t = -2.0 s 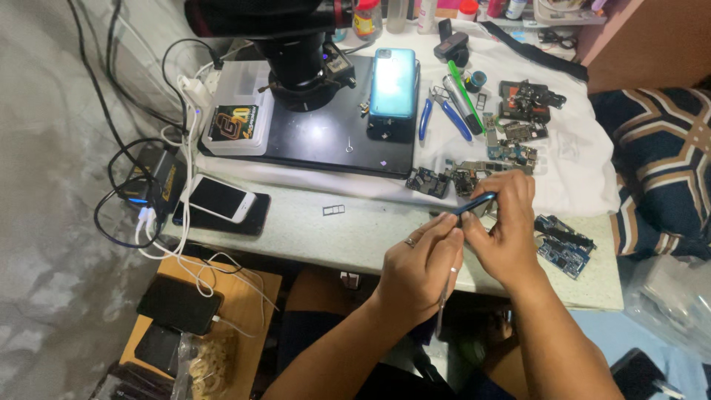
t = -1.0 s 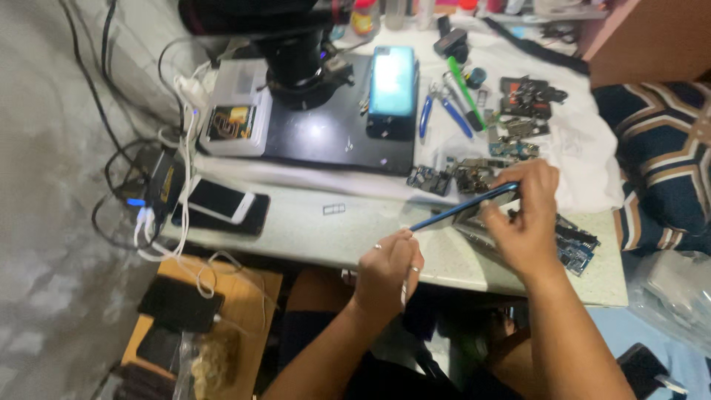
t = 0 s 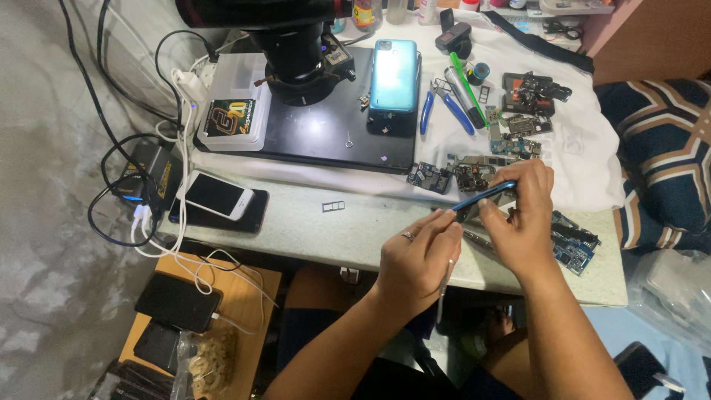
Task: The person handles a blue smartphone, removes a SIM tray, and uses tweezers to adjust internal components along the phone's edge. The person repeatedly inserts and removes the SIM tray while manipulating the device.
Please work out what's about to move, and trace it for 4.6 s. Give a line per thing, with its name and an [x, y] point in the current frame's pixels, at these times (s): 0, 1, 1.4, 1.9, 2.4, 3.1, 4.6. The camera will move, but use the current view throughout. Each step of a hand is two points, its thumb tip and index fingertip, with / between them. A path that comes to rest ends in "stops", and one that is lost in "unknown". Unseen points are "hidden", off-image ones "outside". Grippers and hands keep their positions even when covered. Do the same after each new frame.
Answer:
blue smartphone with black screen: [472, 202] [468, 206] [463, 216] [467, 207] stops
thin metal pry tool: [444, 282] [430, 281] [398, 284] [384, 279] [404, 273] [409, 272] [403, 278]
left hand: [454, 240]/[455, 227] [443, 250]/[437, 241] [412, 248]/[411, 251] [421, 237]/[413, 234] [433, 231]/[428, 228] stops

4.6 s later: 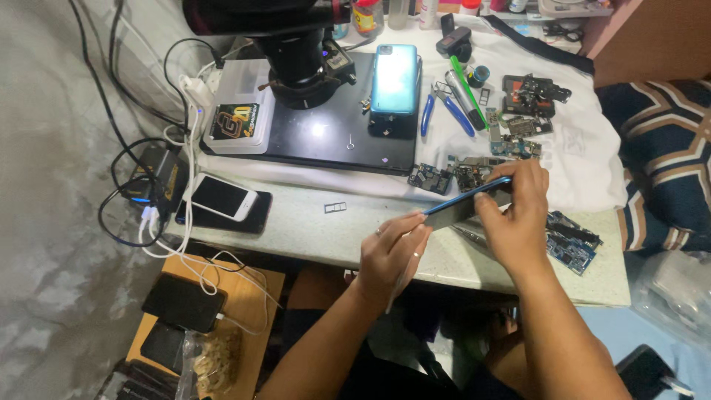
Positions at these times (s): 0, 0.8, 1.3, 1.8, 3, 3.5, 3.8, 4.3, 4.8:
thin metal pry tool: [402, 276] [418, 281] [411, 278] [408, 279] [391, 286] [392, 279] [403, 278] [405, 278] [406, 267]
left hand: [431, 227]/[424, 224] [431, 222]/[426, 232] [428, 227]/[424, 234] [425, 230]/[419, 239] [426, 237]/[415, 235] [417, 237]/[413, 235] [423, 234]/[421, 233] [423, 234]/[419, 235] [417, 234]/[412, 233]

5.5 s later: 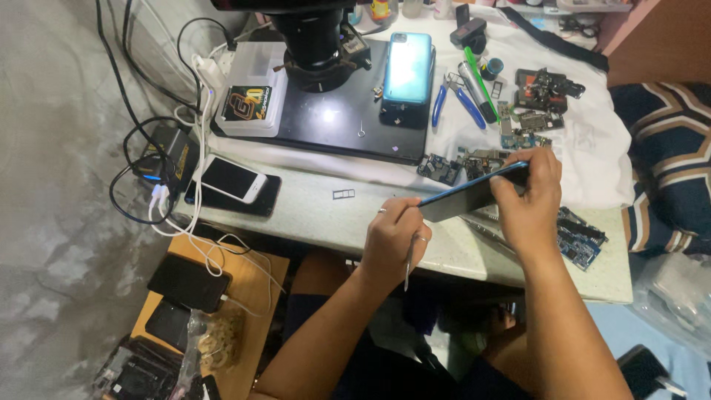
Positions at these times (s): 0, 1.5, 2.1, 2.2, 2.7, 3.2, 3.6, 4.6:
blue smartphone with black screen: [471, 192] [456, 216] [446, 214] [446, 213] [453, 213] [452, 210] [455, 215] [451, 209]
thin metal pry tool: [410, 253] [384, 271] [379, 265] [381, 265] [384, 262] [388, 263] [377, 240] [384, 248]
left hand: [423, 228]/[417, 229] [406, 229]/[399, 235] [405, 234]/[402, 228] [406, 232]/[401, 225] [405, 227]/[401, 226] [407, 228]/[401, 226] [402, 226]/[395, 221] [406, 216]/[395, 220]
right hand: [497, 183]/[512, 170] [492, 224]/[499, 211] [452, 231]/[451, 216] [444, 236]/[447, 215] [540, 216]/[542, 208] [421, 240]/[418, 212] [419, 237]/[422, 215] [413, 203]/[417, 201]

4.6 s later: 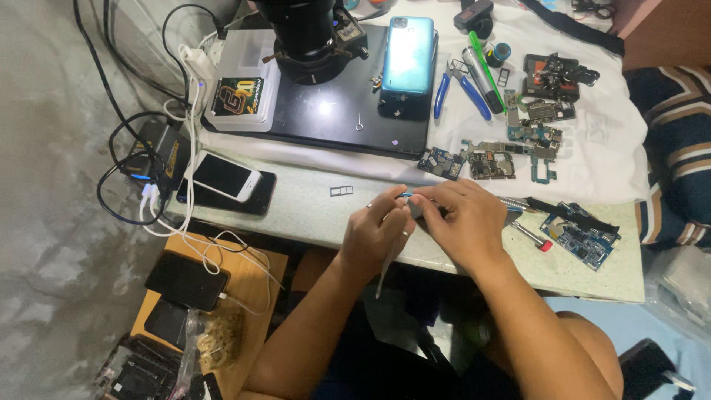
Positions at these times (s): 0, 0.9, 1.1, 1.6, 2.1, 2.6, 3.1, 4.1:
blue smartphone with black screen: [458, 204] [462, 224] [466, 228] [461, 225] [467, 197] [473, 189] [426, 166] [416, 161]
thin metal pry tool: [387, 262] [356, 205] [375, 205] [387, 222] stops
small silver screwdriver with red cap: [530, 234] [530, 234] [530, 234] [530, 234] [530, 234] [530, 234] [501, 219] [456, 121]
left hand: [409, 212]/[398, 217] [379, 212]/[357, 207] [374, 217]/[360, 208] [437, 251]/[435, 219] [433, 226]/[429, 212] [436, 223]/[435, 207] [390, 210]/[393, 199] [395, 214]/[395, 202]
right hand: [417, 199]/[421, 196] [419, 231]/[422, 217] [430, 240]/[427, 221] [455, 238]/[468, 223] [482, 195]/[530, 153] [504, 189]/[532, 151] [503, 237]/[515, 223] [469, 127]/[484, 97]

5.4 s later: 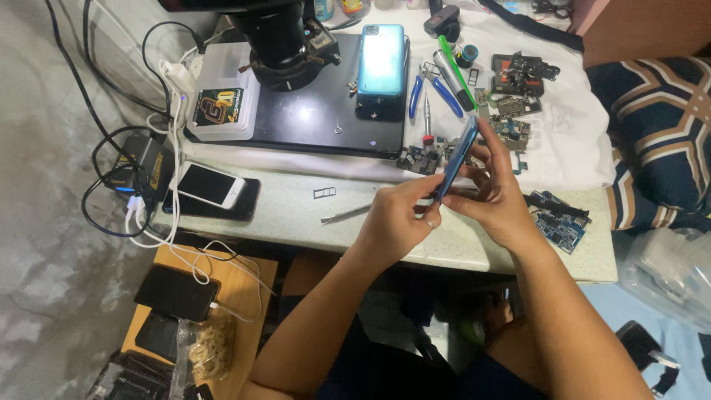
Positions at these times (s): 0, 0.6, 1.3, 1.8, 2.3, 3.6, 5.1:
blue smartphone with black screen: [458, 160] [455, 166] [466, 166] [453, 168] [445, 172] [432, 194] [443, 205]
thin metal pry tool: [354, 212] [354, 212] [354, 212] [354, 212] [354, 212] [354, 212] [375, 276]
left hand: [439, 206]/[442, 173] [439, 209]/[445, 176] [449, 219]/[446, 179] [437, 201]/[441, 163] [435, 208]/[440, 164] [407, 219]/[413, 200] [412, 253]/[388, 248]
right hand: [446, 205]/[482, 121] [448, 207]/[483, 124] [444, 210]/[490, 136] [429, 218]/[467, 147] [424, 212]/[457, 157] [425, 218]/[431, 192] [434, 216]/[449, 192]

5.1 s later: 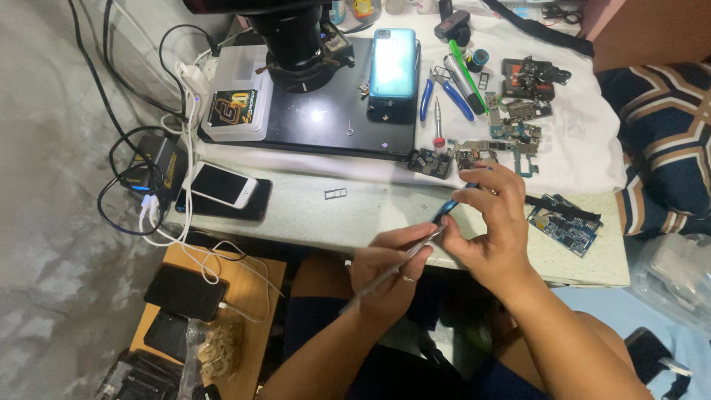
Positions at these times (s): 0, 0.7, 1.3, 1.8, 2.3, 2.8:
blue smartphone with black screen: [453, 204] [448, 204] [441, 204] [448, 198] [461, 191] [471, 192]
thin metal pry tool: [393, 269] [403, 274] [400, 280] [394, 275] [396, 247] [396, 238]
left hand: [423, 252]/[399, 246] [431, 236]/[425, 237] [426, 229]/[422, 229] [431, 219]/[426, 220] [439, 207]/[427, 206] [444, 210]/[440, 209]
right hand: [444, 216]/[460, 192] [439, 216]/[454, 192] [440, 206]/[452, 191] [440, 201]/[459, 181] [451, 191]/[467, 175] [457, 199]/[480, 178]

